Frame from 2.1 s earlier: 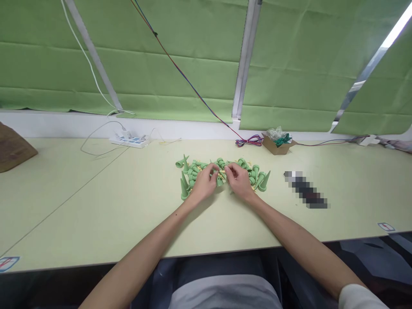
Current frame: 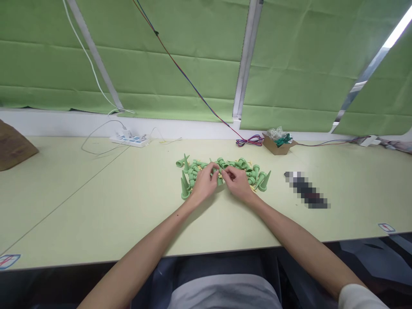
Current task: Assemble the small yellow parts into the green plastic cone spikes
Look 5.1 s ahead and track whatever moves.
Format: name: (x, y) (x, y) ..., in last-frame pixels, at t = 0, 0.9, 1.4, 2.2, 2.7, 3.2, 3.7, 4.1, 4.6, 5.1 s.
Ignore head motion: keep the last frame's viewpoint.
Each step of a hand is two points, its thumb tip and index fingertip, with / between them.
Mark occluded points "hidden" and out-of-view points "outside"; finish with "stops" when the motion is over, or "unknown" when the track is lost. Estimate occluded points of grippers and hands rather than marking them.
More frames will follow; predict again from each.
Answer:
green plastic cone spike: hidden hidden hidden hidden (220, 170) (224, 174) (229, 180) (225, 174) (223, 170) (225, 168)
left hand: (218, 171)/(221, 171) (219, 172)/(221, 173) (218, 173)/(224, 172) (219, 166)/(218, 163) (219, 165)/(218, 184) (223, 167)/(221, 183) (227, 172)/(221, 183) (224, 177)/(221, 181) (221, 176)/(219, 181) (220, 166)/(219, 176)
right hand: (222, 172)/(224, 179) (222, 173)/(225, 179) (222, 174)/(226, 180) (226, 166)/(228, 174) (226, 166)/(228, 173) (227, 165)/(229, 173) (228, 164)/(231, 172) (228, 164)/(231, 173) (227, 165)/(229, 173) (231, 163)/(231, 171)

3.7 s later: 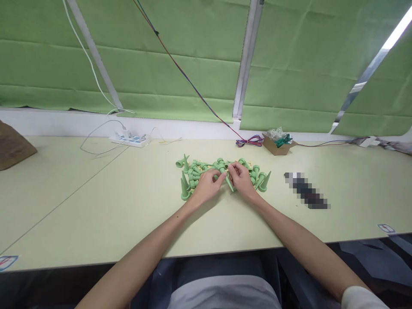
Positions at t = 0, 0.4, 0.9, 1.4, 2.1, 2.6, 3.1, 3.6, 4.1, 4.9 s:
green plastic cone spike: (229, 180) (225, 174) (223, 171) (225, 169) (222, 171) (224, 172) (225, 173) (223, 168) (227, 171) (223, 171)
left hand: (227, 172)/(221, 184) (224, 177)/(221, 181) (221, 176)/(219, 181) (220, 167)/(219, 177) (221, 163)/(223, 179) (223, 165)/(224, 178) (225, 167)/(227, 178) (229, 175)/(222, 182) (225, 177)/(228, 173) (219, 171)/(217, 178)

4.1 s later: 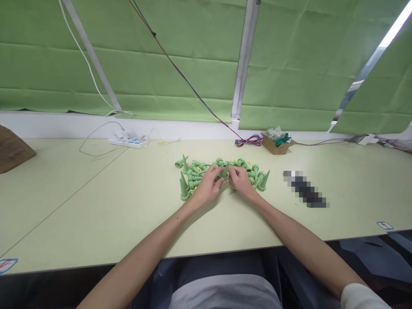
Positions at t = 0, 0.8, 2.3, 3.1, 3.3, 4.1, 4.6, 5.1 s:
left hand: (224, 177)/(228, 173) (218, 171)/(216, 178) (227, 170)/(223, 171) (224, 175)/(224, 168) (223, 174)/(220, 174) (222, 168)/(220, 177) (222, 164)/(223, 173) (225, 167)/(221, 176)

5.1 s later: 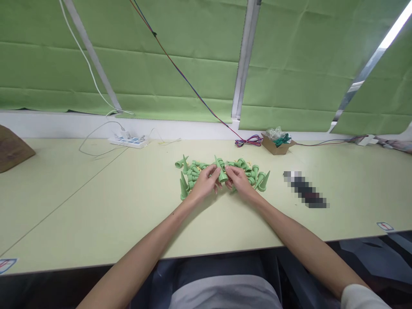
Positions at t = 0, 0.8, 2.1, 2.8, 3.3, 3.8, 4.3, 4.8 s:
left hand: (225, 167)/(221, 176) (224, 169)/(224, 167) (221, 165)/(220, 184) (224, 167)/(223, 180) (225, 169)/(222, 180) stops

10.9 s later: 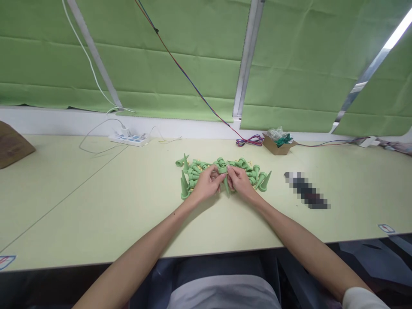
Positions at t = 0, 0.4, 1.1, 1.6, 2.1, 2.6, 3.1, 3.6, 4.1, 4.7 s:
green plastic cone spike: (225, 179) (227, 183) (226, 182) (225, 175) (225, 171) (225, 169) (222, 172) (221, 176) stops
left hand: (228, 173)/(219, 176) (228, 172)/(218, 178) (228, 171)/(219, 177) (228, 176)/(222, 177) (223, 176)/(225, 172) (225, 174)/(221, 172) (223, 164)/(225, 176) (227, 169)/(225, 175) (224, 165)/(223, 174) (227, 169)/(219, 179)

